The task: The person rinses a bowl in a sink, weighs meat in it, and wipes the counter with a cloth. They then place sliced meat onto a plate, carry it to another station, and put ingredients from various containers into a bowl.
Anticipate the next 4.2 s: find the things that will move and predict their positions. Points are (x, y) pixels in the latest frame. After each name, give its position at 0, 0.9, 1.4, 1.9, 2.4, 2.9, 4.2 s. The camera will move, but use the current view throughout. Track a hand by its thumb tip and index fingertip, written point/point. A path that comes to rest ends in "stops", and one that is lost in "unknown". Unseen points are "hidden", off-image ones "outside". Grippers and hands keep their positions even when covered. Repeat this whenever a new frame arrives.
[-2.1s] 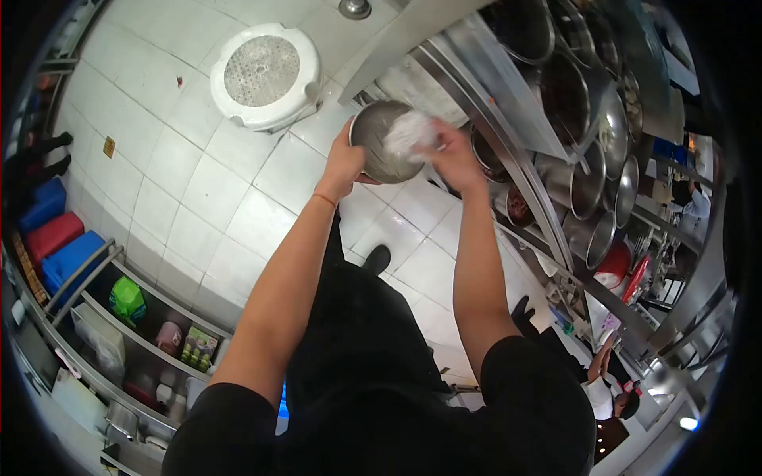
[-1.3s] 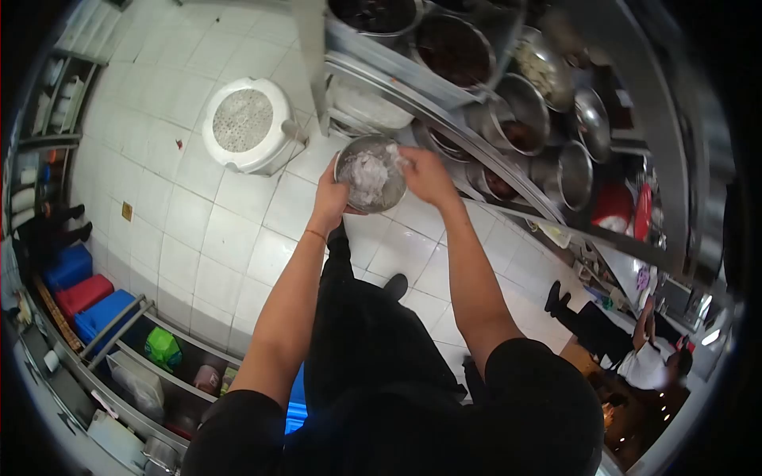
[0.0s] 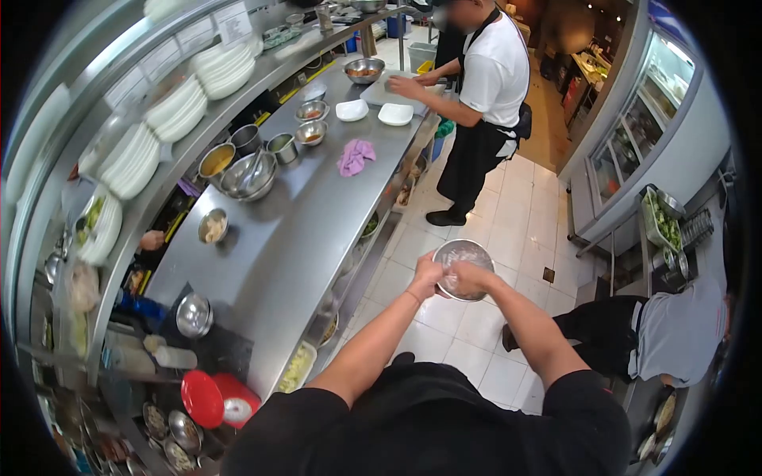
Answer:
steel mixing bowl: (462, 269) (370, 116) (327, 73) (288, 84) (545, 192) (666, 271) (658, 333)
handful of white starch: (464, 267) (369, 117) (326, 74) hidden hidden hidden hidden
left hand: (446, 261)/(449, 245) (354, 113)/(356, 109) (319, 73)/(314, 78) (293, 87)/(288, 86) (531, 182)/(533, 178) (658, 261)/(659, 256) (657, 325)/(657, 323)
right hand: (456, 284)/(446, 270) (415, 98)/(413, 94) (455, 176)/(455, 177) (508, 231)/(512, 236) (595, 278)/(595, 274) (654, 279)/(656, 270) (668, 338)/(666, 340)

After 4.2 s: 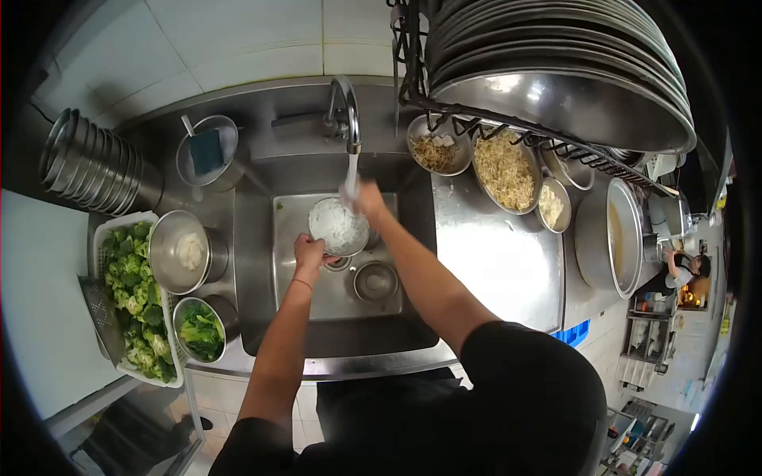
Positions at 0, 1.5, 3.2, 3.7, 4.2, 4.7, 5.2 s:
steel mixing bowl: (338, 226) (354, 222) (358, 315) (512, 428) (556, 452) (537, 458) outside
left hand: (324, 241)/(319, 237) (338, 237)/(333, 228) (364, 332)/(357, 313) (493, 455)/(495, 457) (557, 446)/(564, 450) (542, 453)/(541, 452) outside
right hand: (346, 182)/(347, 184) (344, 223)/(346, 223) (360, 308)/(339, 290) outside outside outside outside

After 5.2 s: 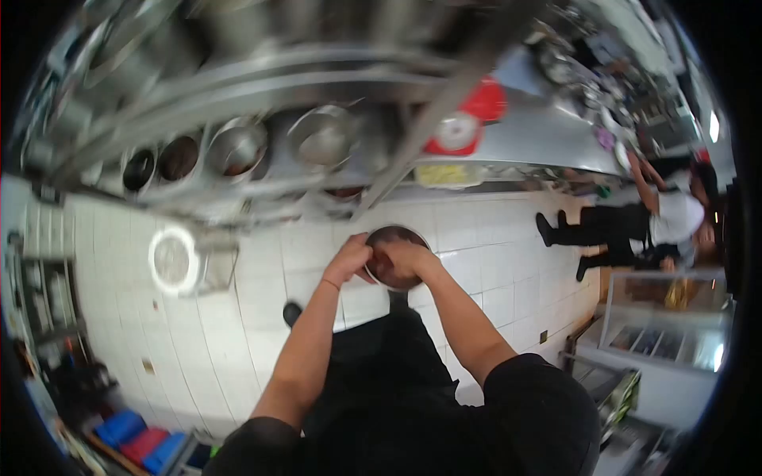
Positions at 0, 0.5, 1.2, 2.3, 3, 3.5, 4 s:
steel mixing bowl: (395, 257) (478, 85) (488, 91) (222, 243) (514, 230) (621, 179) (606, 98)
handful of raw red meat slices: (388, 262) (476, 100) (492, 104) (219, 244) (516, 229) (627, 182) (606, 99)
left hand: (372, 251)/(382, 231) (464, 91)/(447, 75) (474, 97)/(456, 79) (212, 259)/(205, 244) (503, 233)/(505, 211) (617, 168)/(617, 166) (609, 101)/(607, 97)
right hand: (388, 268)/(381, 254) (488, 77)/(478, 73) (539, 45)/(532, 38) (225, 193)/(228, 183) (512, 240)/(507, 223) (630, 179)/(631, 175) (629, 153)/(627, 153)

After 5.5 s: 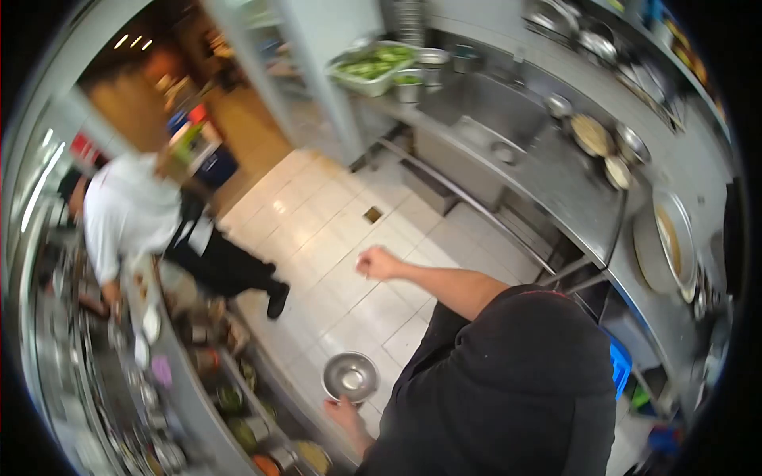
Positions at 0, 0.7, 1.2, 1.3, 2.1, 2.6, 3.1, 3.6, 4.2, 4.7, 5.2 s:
steel mixing bowl: (350, 377) (484, 120) (490, 119) (489, 119) (488, 131) (499, 154) (511, 140) (511, 140) (511, 140) hidden hidden
steel mixing bowl: hidden hidden hidden hidden hidden (546, 24) (546, 24) (540, 18) (541, 14) (495, 137) (319, 432)
left hand: (341, 395)/(335, 398) (472, 119)/(468, 117) (488, 111)/(482, 112) (484, 115)/(479, 115) (487, 131)/(480, 134) (489, 150)/(486, 150) (481, 129)/(479, 125) (516, 4)/outside outside (494, 68)/(487, 47) (329, 440)/(321, 442)
right hand: (356, 264)/(361, 267) (499, 108)/(498, 107) (483, 121)/(481, 123) (483, 122)/(479, 126) (493, 125)/(492, 125) (510, 100)/(509, 102) (518, 73)/(522, 73) (543, 6)/(542, 3) (544, 21)/(544, 17) (495, 131)/(490, 127) (324, 366)/(316, 358)

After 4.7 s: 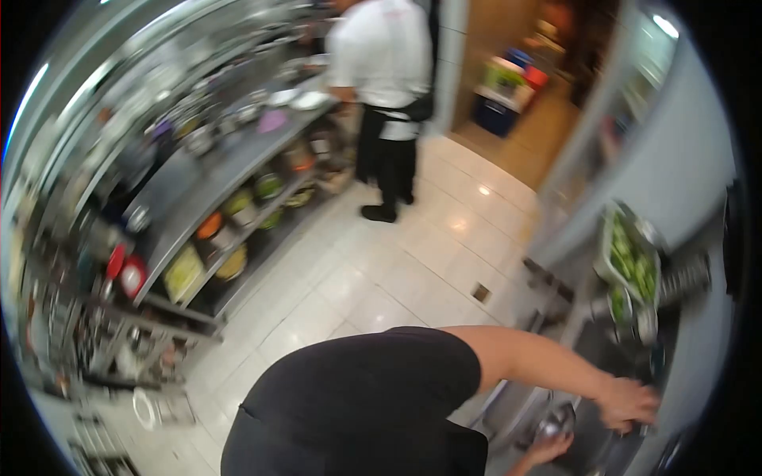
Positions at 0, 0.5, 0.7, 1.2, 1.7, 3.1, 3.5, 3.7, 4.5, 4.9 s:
steel mixing bowl: (554, 425) (238, 271) (172, 269) (159, 257) (176, 213) stops
purple cloth: (273, 120) (273, 120) (273, 120) (273, 120) (273, 120) (208, 181) (184, 161) (185, 163) (186, 175) (172, 197)
large white plate: hidden hidden hidden (195, 8) hidden (123, 176) (132, 235) (147, 250) (124, 205) (147, 186)
left hand: (616, 427)/(644, 413) (232, 279)/(230, 273) (166, 281)/(166, 276) (152, 268)/(151, 265) (175, 220)/(179, 230) (155, 255)/(156, 255) (161, 291)/(165, 297) (167, 299)/(172, 303) (126, 231)/(129, 233) (133, 191)/(134, 194)
right hand: (558, 426)/(564, 418) (297, 272)/(305, 264) (211, 154)/(214, 151) (194, 7)/(194, 1) outside (204, 182)/(208, 172) (174, 165)/(180, 156) (156, 175)/(159, 171) (183, 172)/(186, 166) (176, 196)/(172, 200)

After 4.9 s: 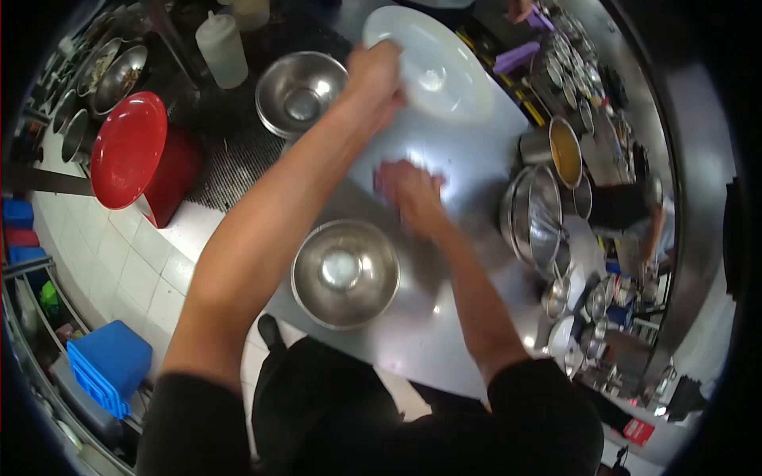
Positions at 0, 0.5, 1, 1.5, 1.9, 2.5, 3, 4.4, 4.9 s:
steel mixing bowl: (345, 274) (345, 274) (249, 330) (241, 225) (241, 225) hidden hidden (253, 227) (196, 321)
purple cloth: (399, 181) (432, 305) (379, 141) (454, 293) (392, 297) outside (512, 453) (488, 327) (488, 327)
large white plate: (429, 64) (453, 86) (447, 95) (447, 95) (447, 95) (447, 95) (447, 95) (447, 95) hidden
left hand: (397, 46)/(391, 42) (432, 121)/(402, 125) (212, 330)/(218, 297) (220, 284)/(218, 265) (341, 355)/(330, 329) (428, 471)/(426, 475) (527, 461)/(522, 461) (221, 242)/(203, 219) (184, 356)/(174, 347)
right hand: (403, 191)/(393, 174) (424, 296)/(451, 285) (346, 146)/(352, 126) (455, 307)/(457, 291) (369, 341)/(362, 330) outside (518, 474)/(520, 473) (347, 367)/(347, 360) (265, 318)/(265, 310)

